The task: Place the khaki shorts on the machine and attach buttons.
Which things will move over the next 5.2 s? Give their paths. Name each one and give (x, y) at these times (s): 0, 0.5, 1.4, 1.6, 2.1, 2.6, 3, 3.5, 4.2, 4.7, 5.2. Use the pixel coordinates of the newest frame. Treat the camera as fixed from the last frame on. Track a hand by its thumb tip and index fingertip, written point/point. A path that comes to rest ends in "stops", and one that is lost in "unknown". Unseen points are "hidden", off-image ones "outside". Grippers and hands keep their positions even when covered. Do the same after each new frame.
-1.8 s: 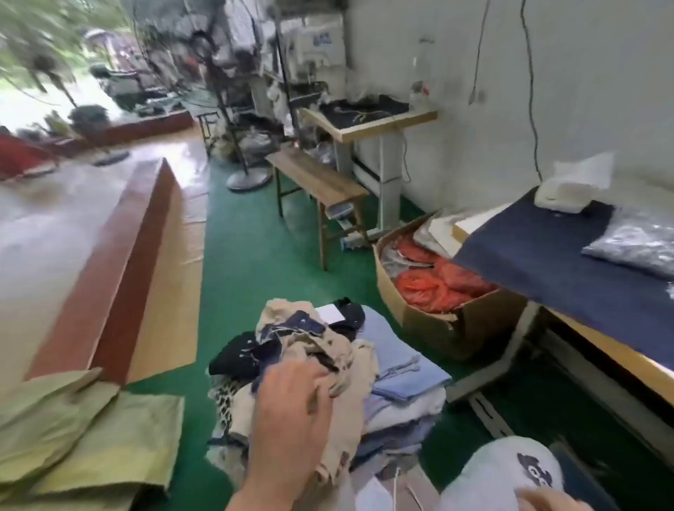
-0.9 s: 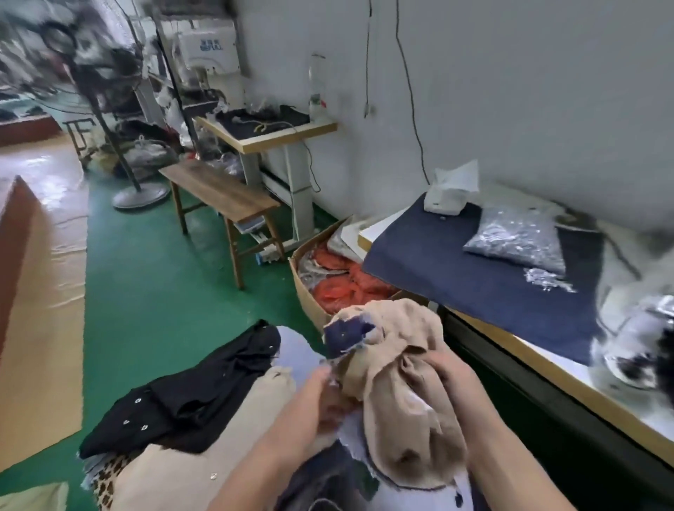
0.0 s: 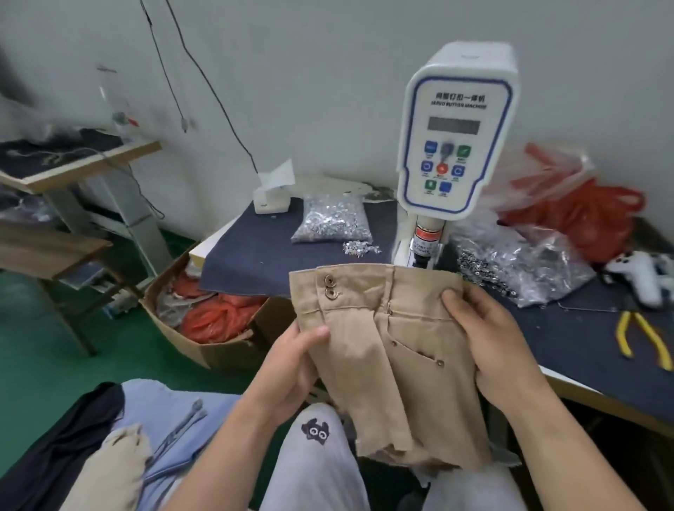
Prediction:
khaki shorts: (390, 358) (378, 346) (374, 381) (390, 388) (386, 380) (342, 335) (350, 336) (348, 338) (346, 338) (341, 336) (364, 347)
left hand: (329, 323)/(336, 306) (285, 310)/(303, 294) (363, 325)/(369, 300) (349, 317)/(364, 311) (360, 310)/(375, 305) (338, 241)/(345, 253) (360, 249)/(356, 252) (353, 246)/(353, 252) (360, 254)/(362, 255) (361, 255)/(362, 255) (399, 274)/(400, 276)
right hand: (443, 294)/(433, 287) (466, 276)/(458, 275) (389, 292)/(389, 295) (412, 292)/(401, 290) (447, 302)/(443, 308) (511, 278)/(497, 277) (489, 264)/(488, 271) (486, 261)/(489, 269) (419, 276)/(420, 280) (417, 278)/(413, 282) (434, 278)/(421, 283)

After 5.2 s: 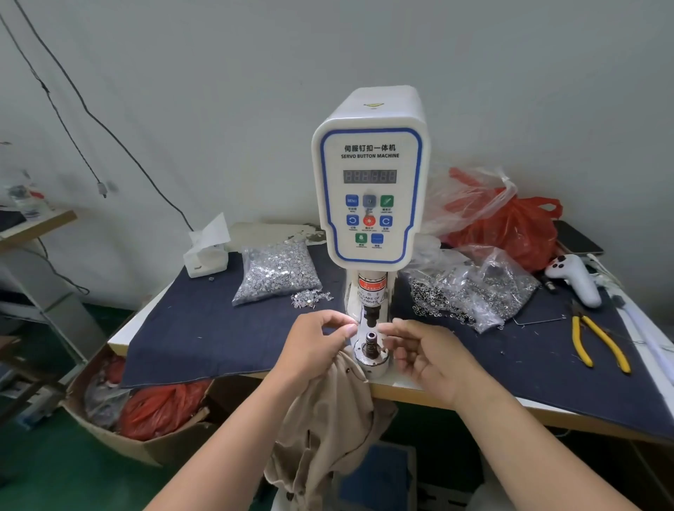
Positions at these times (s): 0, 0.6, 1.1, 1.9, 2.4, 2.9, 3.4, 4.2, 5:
khaki shorts: (329, 421) (347, 428) (348, 421) (382, 438) (398, 440) (396, 450) (367, 436) (389, 420) (370, 458)
left hand: (353, 325)/(355, 328) (372, 329)/(369, 334) (351, 315)/(360, 318) (378, 386)/(366, 371) (373, 359)/(379, 361) (376, 394)/(348, 391) (347, 339)/(346, 355) (347, 346)/(354, 376) (337, 325)/(345, 346)
right hand: (390, 324)/(378, 333) (432, 317)/(416, 323) (426, 323)/(412, 329) (376, 373)/(382, 373) (380, 363)/(373, 358) (379, 378)/(361, 380) (383, 380)/(377, 371) (431, 337)/(445, 335) (374, 373)/(389, 373)

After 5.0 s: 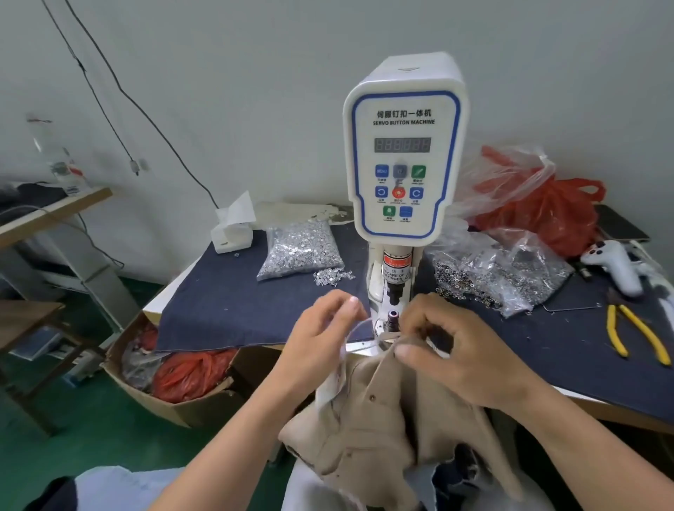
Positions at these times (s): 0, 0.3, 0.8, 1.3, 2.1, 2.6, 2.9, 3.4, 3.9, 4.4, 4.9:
khaki shorts: (390, 427) (438, 412) (415, 414) (407, 408) (403, 388) (400, 391) (402, 390) (400, 389) (402, 392) (412, 414) (395, 403)
left hand: (361, 299)/(368, 321) (376, 329)/(366, 304) (385, 322)/(382, 342) (363, 314)/(368, 341) (366, 302)/(365, 321) (364, 300)/(365, 322) (366, 300)/(366, 322) (364, 302)/(365, 323) (367, 300)/(367, 321) (394, 336)/(379, 362) (376, 324)/(363, 348)
right hand: (396, 347)/(412, 348) (390, 317)/(402, 334) (413, 321)/(423, 348) (409, 333)/(420, 360) (410, 307)/(424, 337) (409, 307)/(418, 330) (410, 307)/(421, 329) (409, 306)/(413, 328) (410, 306)/(418, 328) (406, 322)/(416, 349) (424, 318)/(425, 330)

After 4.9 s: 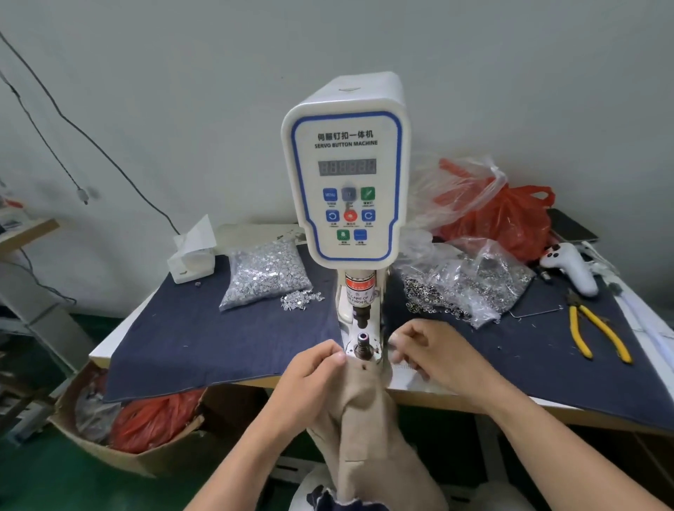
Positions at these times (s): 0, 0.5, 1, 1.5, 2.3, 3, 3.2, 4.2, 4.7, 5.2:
khaki shorts: (369, 437) (310, 404) (316, 407) (315, 412) (312, 408) (312, 409) (312, 420) (344, 450) (348, 451) (354, 461)
left hand: (344, 351)/(332, 379) (285, 306)/(284, 302) (279, 303)/(282, 299) (278, 301)/(281, 302) (279, 302)/(282, 298) (283, 301)/(286, 298) (297, 308)/(299, 308) (362, 331)/(361, 334) (352, 321)/(357, 318) (339, 334)/(345, 331)
right hand: (395, 338)/(396, 350) (437, 301)/(436, 301) (436, 300)/(436, 303) (436, 296)/(436, 305) (389, 329)/(388, 329) (364, 335)/(361, 338) (363, 331)/(362, 335) (428, 318)/(414, 321) (428, 316)/(413, 320) (358, 407)/(370, 391)

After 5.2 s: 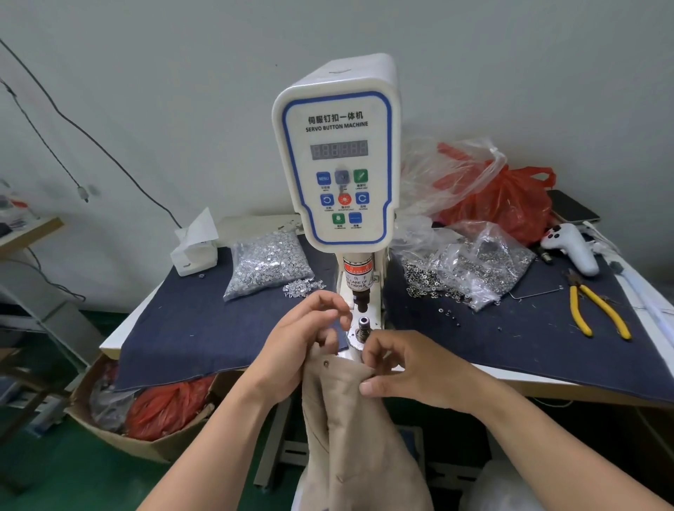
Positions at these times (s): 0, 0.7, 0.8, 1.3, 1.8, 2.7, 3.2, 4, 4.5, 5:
khaki shorts: (356, 437) (366, 424) (362, 423) (375, 415) (372, 404) (373, 404) (373, 406) (397, 419) (380, 413) (377, 405)
left hand: (339, 318)/(345, 315) (330, 337)/(330, 343) (327, 332)/(327, 339) (350, 330)/(350, 340) (347, 315)/(346, 334) (345, 315)/(344, 333) (346, 313)/(344, 333) (352, 404)/(341, 389) (333, 323)/(340, 326) (359, 366)/(349, 343)
right hand: (360, 387)/(370, 372) (390, 359)/(383, 353) (388, 361)/(373, 357) (377, 332)/(394, 354) (390, 314)/(406, 328) (392, 316)/(409, 330) (391, 318)/(409, 332) (410, 324)/(410, 341) (420, 336)/(426, 355) (383, 327)/(376, 326)

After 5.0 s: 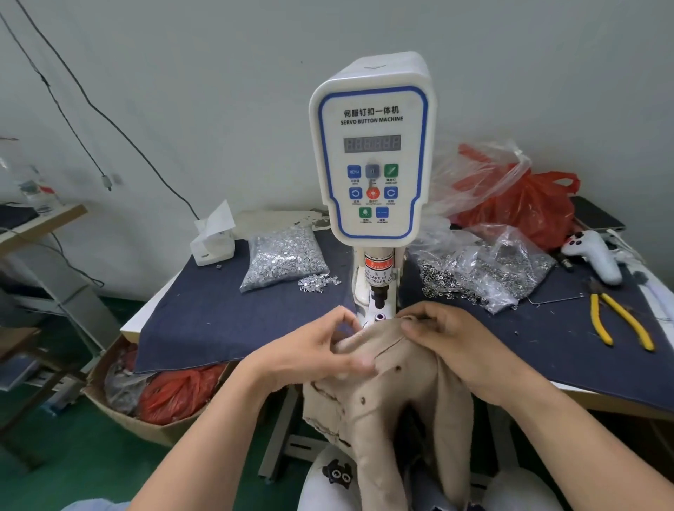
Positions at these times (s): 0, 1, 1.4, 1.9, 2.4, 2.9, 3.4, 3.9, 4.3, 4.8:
khaki shorts: (392, 400) (323, 394) (329, 395) (326, 399) (328, 394) (327, 396) (326, 397) (325, 402) (328, 413) (348, 413)
left hand: (375, 361)/(365, 338) (295, 286)/(295, 283) (304, 283)/(306, 285) (298, 286)/(299, 283) (298, 280)/(301, 282) (304, 285)/(305, 282) (308, 289)/(312, 284) (309, 292)/(311, 290) (330, 304)/(329, 303) (366, 308)/(368, 309)
right hand: (400, 324)/(393, 322) (487, 284)/(493, 283) (470, 292)/(474, 284) (464, 293)/(471, 293) (470, 293)/(471, 292) (473, 295)/(468, 286) (461, 287)/(467, 288) (385, 307)/(386, 312) (380, 309)/(376, 315) (390, 303)/(379, 311)

